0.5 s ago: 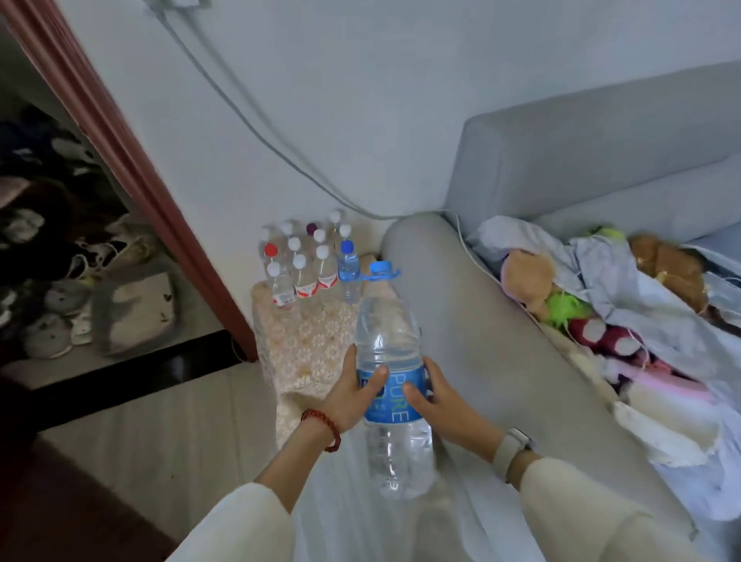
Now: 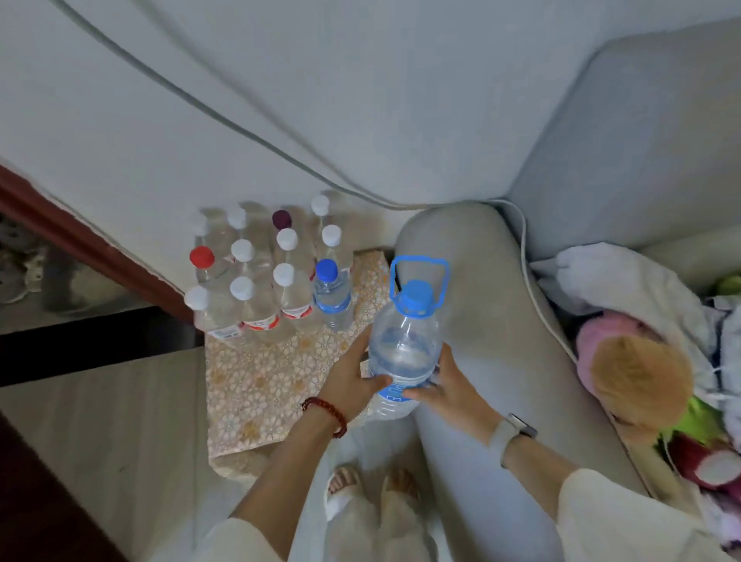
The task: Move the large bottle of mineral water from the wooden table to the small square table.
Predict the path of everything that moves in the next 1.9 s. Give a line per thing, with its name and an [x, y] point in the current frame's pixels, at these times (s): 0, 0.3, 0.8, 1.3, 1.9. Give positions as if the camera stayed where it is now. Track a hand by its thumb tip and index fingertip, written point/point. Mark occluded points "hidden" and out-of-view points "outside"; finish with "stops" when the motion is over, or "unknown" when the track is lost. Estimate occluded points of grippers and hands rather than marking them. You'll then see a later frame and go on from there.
large clear water bottle with blue cap and handle: [404, 348] [398, 281] [382, 226] [375, 216] [374, 219]
left hand: [391, 377]/[382, 322] [393, 297]/[385, 256] [377, 231]/[358, 199] [383, 219]/[360, 189] [383, 213]/[359, 196]
right hand: [403, 393]/[416, 344] [396, 317]/[406, 276] [382, 260]/[388, 221] [372, 241]/[378, 203] [374, 244]/[384, 212]

